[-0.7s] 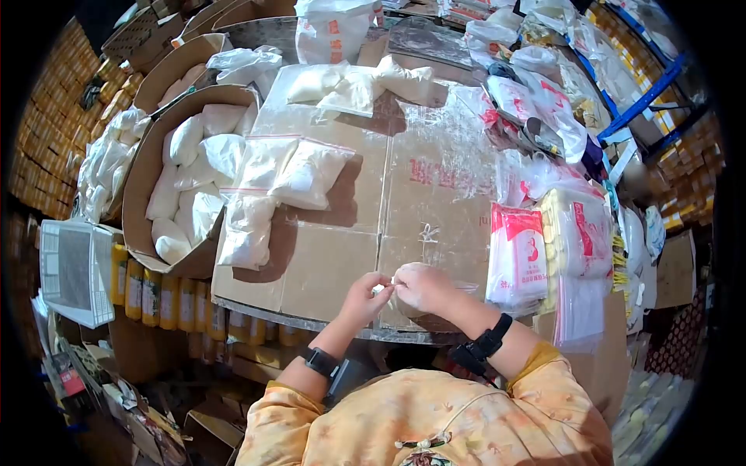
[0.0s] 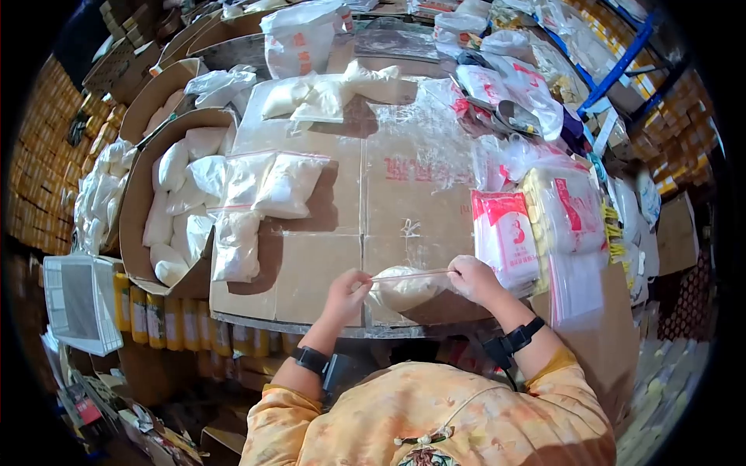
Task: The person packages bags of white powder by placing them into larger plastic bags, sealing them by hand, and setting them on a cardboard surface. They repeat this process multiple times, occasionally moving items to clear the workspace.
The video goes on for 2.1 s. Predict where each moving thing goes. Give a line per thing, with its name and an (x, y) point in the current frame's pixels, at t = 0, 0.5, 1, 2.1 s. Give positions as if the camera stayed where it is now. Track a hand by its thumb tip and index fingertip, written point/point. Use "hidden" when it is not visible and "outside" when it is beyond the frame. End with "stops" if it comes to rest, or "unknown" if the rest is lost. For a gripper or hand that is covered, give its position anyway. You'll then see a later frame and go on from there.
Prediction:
left hand: (370, 284)/(367, 282) (402, 289)/(404, 276) (435, 298)/(434, 296) (357, 301)/(356, 296)
right hand: (451, 273)/(452, 272) (454, 282)/(455, 281) (456, 292)/(448, 290) (462, 281)/(465, 279)

